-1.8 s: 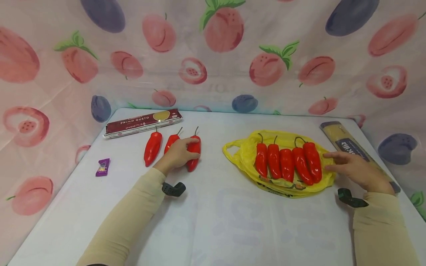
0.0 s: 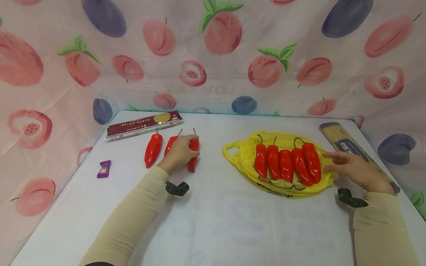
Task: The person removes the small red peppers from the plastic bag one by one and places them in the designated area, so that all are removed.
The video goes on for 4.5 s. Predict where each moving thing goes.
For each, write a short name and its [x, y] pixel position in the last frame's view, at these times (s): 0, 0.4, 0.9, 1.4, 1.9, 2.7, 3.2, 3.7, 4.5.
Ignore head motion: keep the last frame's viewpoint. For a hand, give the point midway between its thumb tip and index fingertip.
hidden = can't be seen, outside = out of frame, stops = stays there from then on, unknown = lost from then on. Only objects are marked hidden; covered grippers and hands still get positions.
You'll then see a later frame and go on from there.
left hand: [200, 146] [203, 146] [202, 146] [211, 137] [251, 141] [314, 160] [322, 163] stops

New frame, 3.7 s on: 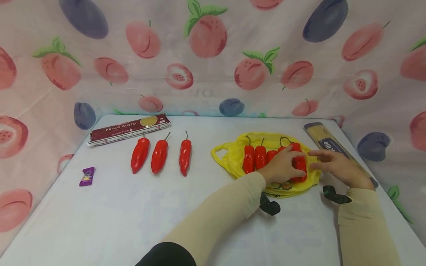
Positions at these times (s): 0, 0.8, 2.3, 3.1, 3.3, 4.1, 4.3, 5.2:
small red pepper: [300, 161] [301, 168] [301, 165] [301, 164] [302, 164] [300, 159] [298, 158] [284, 148]
left hand: [306, 164] [307, 164] [309, 170] [305, 169] [306, 169] [309, 164] [307, 162] [293, 154]

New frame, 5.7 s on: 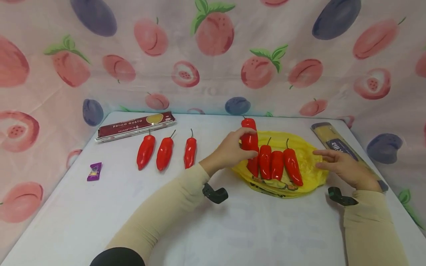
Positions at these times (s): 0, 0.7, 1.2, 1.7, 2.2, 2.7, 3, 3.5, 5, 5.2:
small red pepper: [250, 137] [213, 140] [215, 148] [213, 155] stops
small red pepper: [253, 164] [253, 164] [253, 164] [253, 164] [253, 164] [253, 164] [253, 164] [253, 164] [253, 164] [260, 158]
left hand: [257, 143] [220, 142] [222, 150] [221, 158] [221, 159] [219, 156] [218, 155] [217, 151] [280, 157] [277, 160]
right hand: [313, 158] [320, 153] [326, 150] stops

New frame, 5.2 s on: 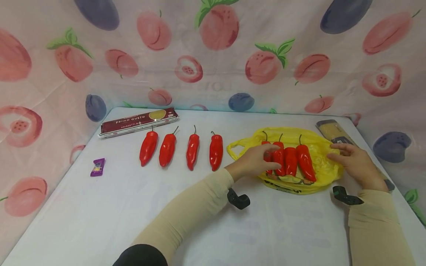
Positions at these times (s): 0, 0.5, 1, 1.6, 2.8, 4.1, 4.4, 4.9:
small red pepper: [267, 157] [266, 157] [266, 157] [268, 156] [271, 155] [262, 144] [241, 147] [213, 156]
left hand: [281, 157] [274, 158] [271, 159] [271, 159] [280, 161] [268, 147] [248, 151] [220, 159]

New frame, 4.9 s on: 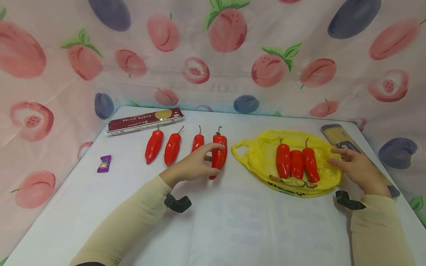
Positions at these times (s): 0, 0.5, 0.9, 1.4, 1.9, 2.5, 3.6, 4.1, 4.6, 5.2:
small red pepper: [218, 156] [211, 163] [209, 170] [208, 175] [208, 178] [208, 177] [216, 177] [217, 177] [210, 177] [209, 177]
left hand: [224, 159] [217, 167] [215, 173] [213, 178] [213, 180] [213, 180] [217, 176] [218, 175] [213, 174] [210, 173]

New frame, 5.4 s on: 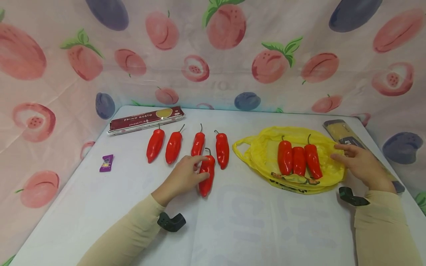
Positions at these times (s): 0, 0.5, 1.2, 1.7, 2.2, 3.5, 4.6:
small red pepper: [285, 157] [285, 157] [285, 157] [285, 157] [286, 157] [285, 156] [279, 150]
left hand: [210, 168] [240, 157] [285, 155] [290, 157] [292, 157] [293, 164] [288, 157]

